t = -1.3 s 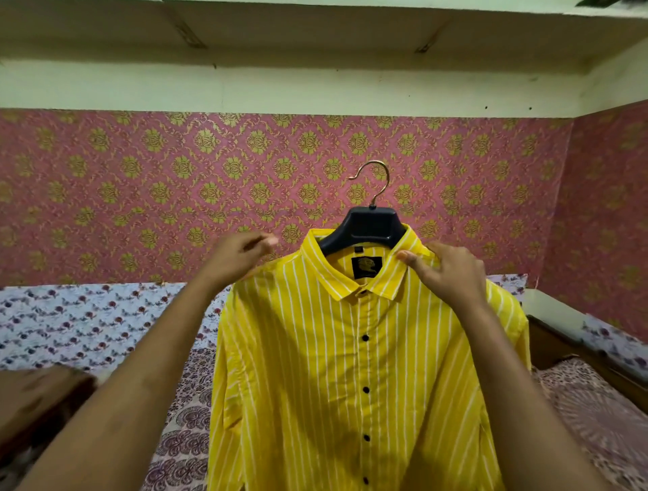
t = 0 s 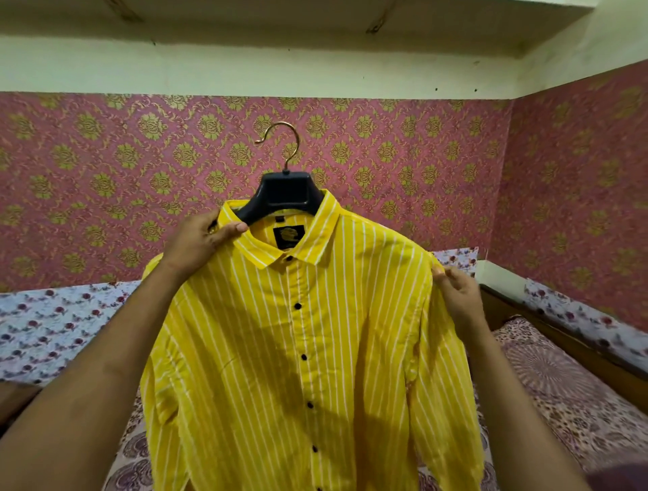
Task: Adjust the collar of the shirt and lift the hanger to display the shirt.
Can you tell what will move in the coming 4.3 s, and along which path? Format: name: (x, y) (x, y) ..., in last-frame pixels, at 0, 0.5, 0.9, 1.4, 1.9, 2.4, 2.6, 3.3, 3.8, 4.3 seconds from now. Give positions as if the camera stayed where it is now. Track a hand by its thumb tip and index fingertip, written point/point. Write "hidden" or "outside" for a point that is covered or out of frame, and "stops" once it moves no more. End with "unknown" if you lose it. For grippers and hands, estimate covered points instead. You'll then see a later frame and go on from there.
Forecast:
yellow striped shirt on black hanger: (304, 339) (301, 347) (310, 355) (333, 356) (331, 353) (351, 364) (351, 363) (313, 356) (479, 451) hidden
left hand: (241, 217)/(228, 225) (256, 224)/(228, 236) (261, 237)/(244, 247) (208, 291)/(210, 275) (234, 260)/(235, 229) (310, 263)/(298, 241) (313, 261)/(303, 249) (283, 238)/(277, 239) (459, 271)/(443, 262) unknown
right hand: (437, 260)/(436, 282) (410, 228)/(411, 223) (345, 246)/(377, 240) (374, 245)/(408, 253) (372, 248)/(406, 253) (385, 260)/(421, 270) (388, 265)/(423, 272) (415, 273)/(458, 292) (630, 316)/outside unknown

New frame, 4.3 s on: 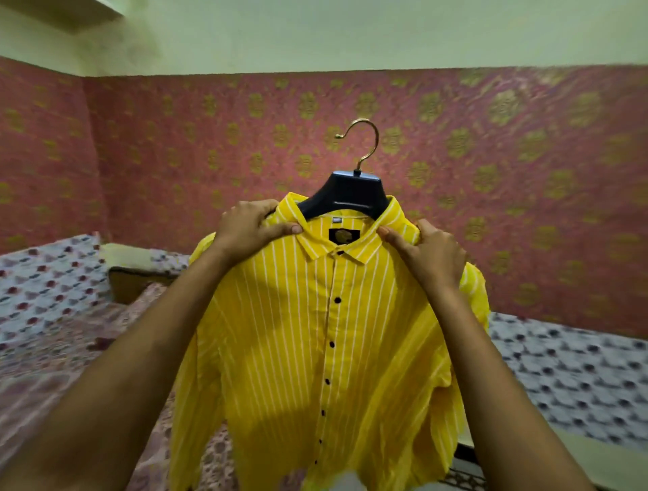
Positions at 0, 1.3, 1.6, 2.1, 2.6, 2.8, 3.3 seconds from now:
yellow striped shirt on black hanger: (332, 336) (645, 235) outside outside outside outside outside
left hand: (303, 229)/(286, 223) (643, 153)/(609, 150) outside outside outside outside outside
right hand: (381, 230)/(416, 242) outside outside outside outside outside outside

